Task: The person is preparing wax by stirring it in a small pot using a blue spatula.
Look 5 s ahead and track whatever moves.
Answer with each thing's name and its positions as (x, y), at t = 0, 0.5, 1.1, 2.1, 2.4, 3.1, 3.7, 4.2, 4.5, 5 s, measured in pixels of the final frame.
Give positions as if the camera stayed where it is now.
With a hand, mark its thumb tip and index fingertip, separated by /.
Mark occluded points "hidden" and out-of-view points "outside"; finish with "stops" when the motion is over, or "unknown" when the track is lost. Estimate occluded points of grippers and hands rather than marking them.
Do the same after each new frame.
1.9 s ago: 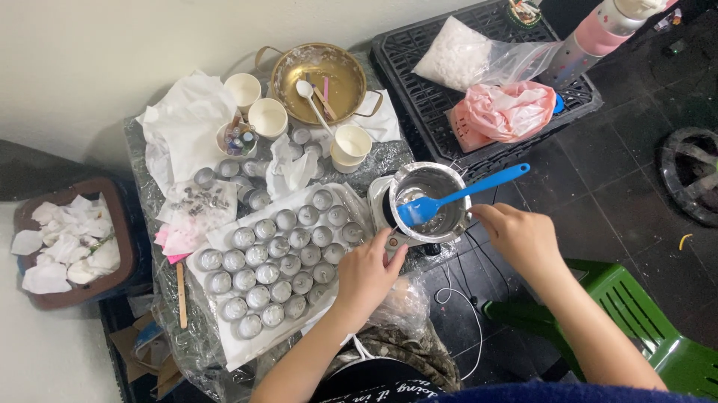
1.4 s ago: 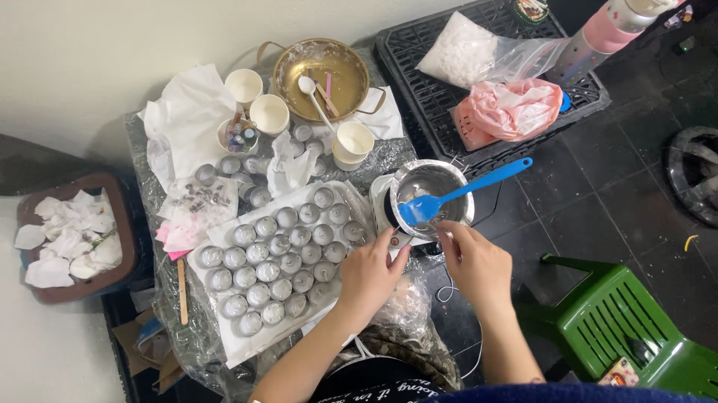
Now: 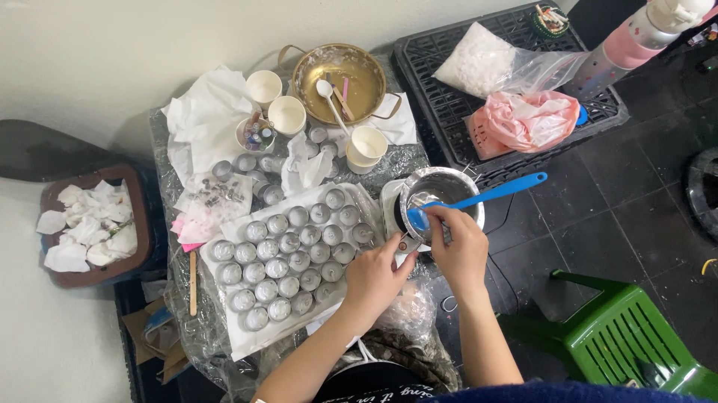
thin metal tool with pink tip: hidden hidden hidden (462, 217) (462, 221) hidden hidden (446, 246) (443, 249) (411, 260)
left hand: (416, 255)/(401, 234) (414, 254)/(401, 233) (414, 254)/(401, 235) (415, 258)/(400, 234) (419, 258)/(389, 219) (433, 208)/(435, 203) (423, 264)/(410, 223) (420, 261)/(416, 255) (419, 264)/(411, 248) (410, 261)/(411, 248)
right hand: (431, 215)/(429, 210) (429, 207)/(427, 201) (424, 207)/(423, 201) (457, 212)/(469, 230) (457, 219)/(462, 232) (485, 227)/(479, 236) (482, 244)/(484, 234) (474, 252)/(477, 244) (480, 248)/(482, 238) (438, 261)/(442, 249)

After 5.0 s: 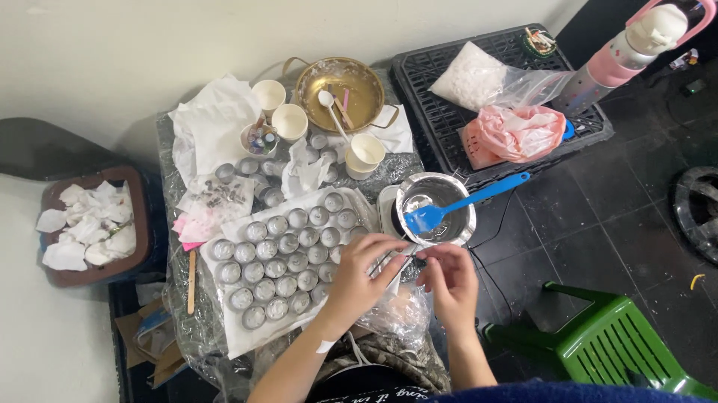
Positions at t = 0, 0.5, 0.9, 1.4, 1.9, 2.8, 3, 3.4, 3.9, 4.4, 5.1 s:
blue silicone spatula: (464, 201) (464, 201) (469, 202) (483, 218) (456, 236) (462, 236) (478, 231) (485, 206) (456, 188) (464, 197) (477, 211)
thin metal tool with pink tip: (404, 257) (321, 228) (278, 217) (304, 167) (324, 128) (339, 134) stops
left hand: (404, 259)/(404, 246) (310, 211)/(314, 209) (274, 192)/(271, 193) (345, 132)/(326, 122) (331, 129)/(314, 105) (396, 281)/(389, 253) (391, 265)/(383, 235) (407, 260)/(390, 236) (406, 264)/(396, 237) (406, 250)/(392, 225) (402, 247)/(390, 227)
right hand: (431, 261)/(435, 249) (456, 239)/(468, 231) (506, 191)/(507, 181) (512, 219)/(511, 212) (479, 252)/(471, 248) (484, 246)/(476, 241) (487, 238)/(494, 226) (493, 200)/(510, 198) (463, 183)/(475, 176) (469, 206)/(468, 195) (476, 197)/(484, 193)

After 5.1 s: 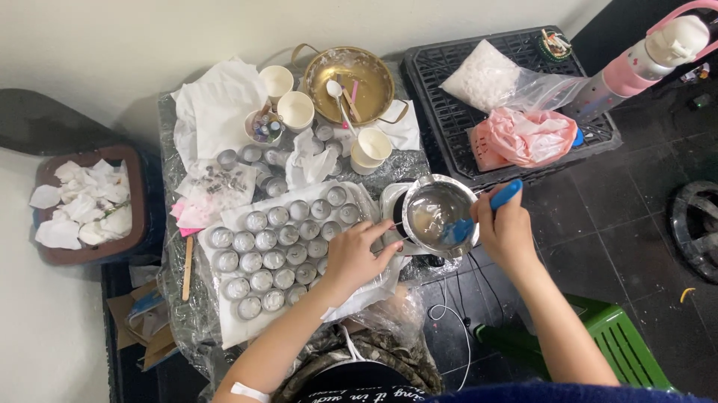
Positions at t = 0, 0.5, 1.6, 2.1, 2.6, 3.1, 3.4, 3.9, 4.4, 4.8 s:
blue silicone spatula: (480, 214) (459, 248) (486, 208) (470, 205) (483, 208) (472, 210) (484, 200) (470, 223) (456, 224) (478, 218)
right hand: (480, 199)/(489, 196) (450, 231)/(444, 246) (491, 192)/(478, 202) (478, 188)/(462, 201) (483, 204)/(477, 198) (468, 205)/(462, 205) (483, 192)/(476, 194) (463, 222)/(456, 221) (448, 219)/(446, 214) (476, 211)/(474, 206)

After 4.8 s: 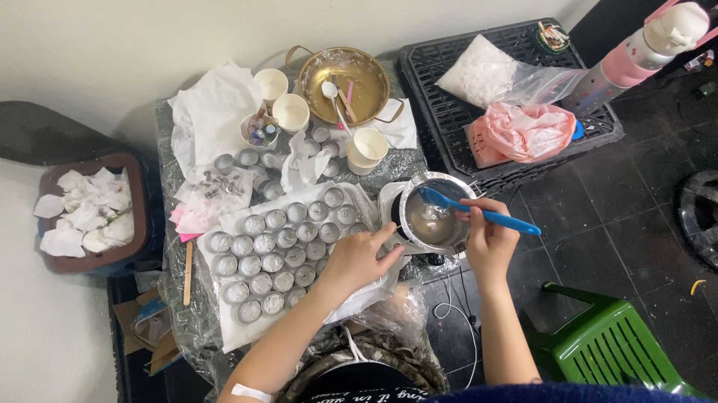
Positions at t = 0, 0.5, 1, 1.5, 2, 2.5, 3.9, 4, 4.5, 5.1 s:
blue silicone spatula: (477, 213) (474, 230) (480, 234) (471, 222) (475, 229) (467, 219) (470, 219) (469, 222) (477, 211) (477, 233)
right hand: (475, 205)/(473, 201) (468, 225)/(462, 221) (473, 227)/(463, 236) (475, 216)/(462, 223) (468, 224)/(462, 236) (476, 209)/(460, 216) (466, 232)/(462, 219) (463, 232)/(462, 219) (465, 206)/(471, 207) (470, 218)/(462, 235)

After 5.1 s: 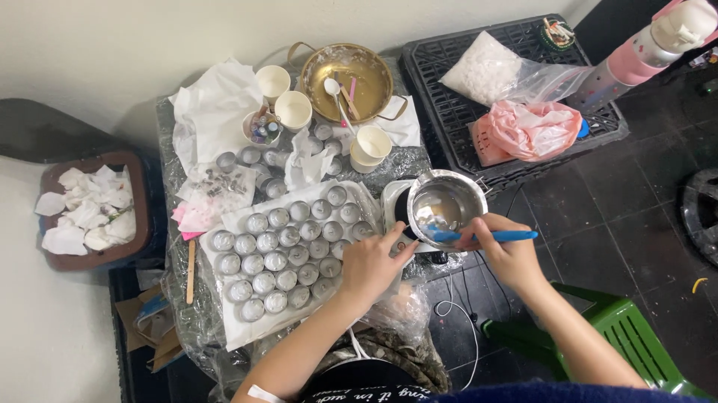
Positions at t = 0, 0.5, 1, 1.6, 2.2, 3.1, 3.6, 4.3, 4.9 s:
blue silicone spatula: (481, 236) (471, 218) (488, 223) (496, 216) (470, 193) (459, 187) (470, 207) (481, 213) (477, 244)
small steel melting pot: (447, 209) (447, 211) (441, 210) (442, 208) (443, 214) (440, 213) (439, 215) stops
left hand: (416, 245)/(401, 224) (417, 248)/(404, 227) (413, 248)/(401, 227) (412, 247)/(399, 227) (405, 254)/(402, 226) (403, 254)/(400, 227) (393, 247)/(391, 218) stops
right hand: (475, 221)/(466, 238) (474, 197)/(455, 221) (498, 206)/(480, 221) (487, 213)/(493, 215) (467, 190)/(469, 187) (457, 184)/(457, 180) (476, 216)/(464, 204) (475, 216)/(475, 209) (464, 243)/(467, 241)

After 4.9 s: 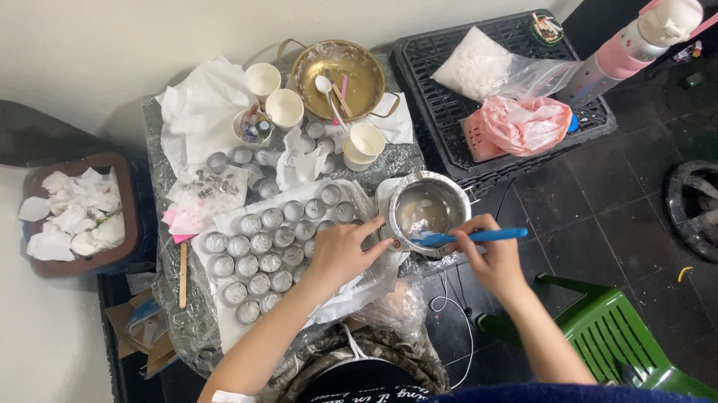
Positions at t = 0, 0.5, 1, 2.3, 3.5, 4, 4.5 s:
blue silicone spatula: (470, 236) (463, 238) (464, 244) (473, 230) (451, 226) (453, 223) (458, 220)
left hand: (389, 243)/(381, 221) (390, 257)/(381, 220) (388, 255)/(386, 228) (394, 258)/(385, 232) stops
right hand: (457, 235)/(461, 234) (458, 238)/(466, 238) (470, 236)/(457, 236) (488, 215)/(471, 223) (467, 210)/(451, 215) (473, 207)/(455, 215) (477, 205)/(458, 212)

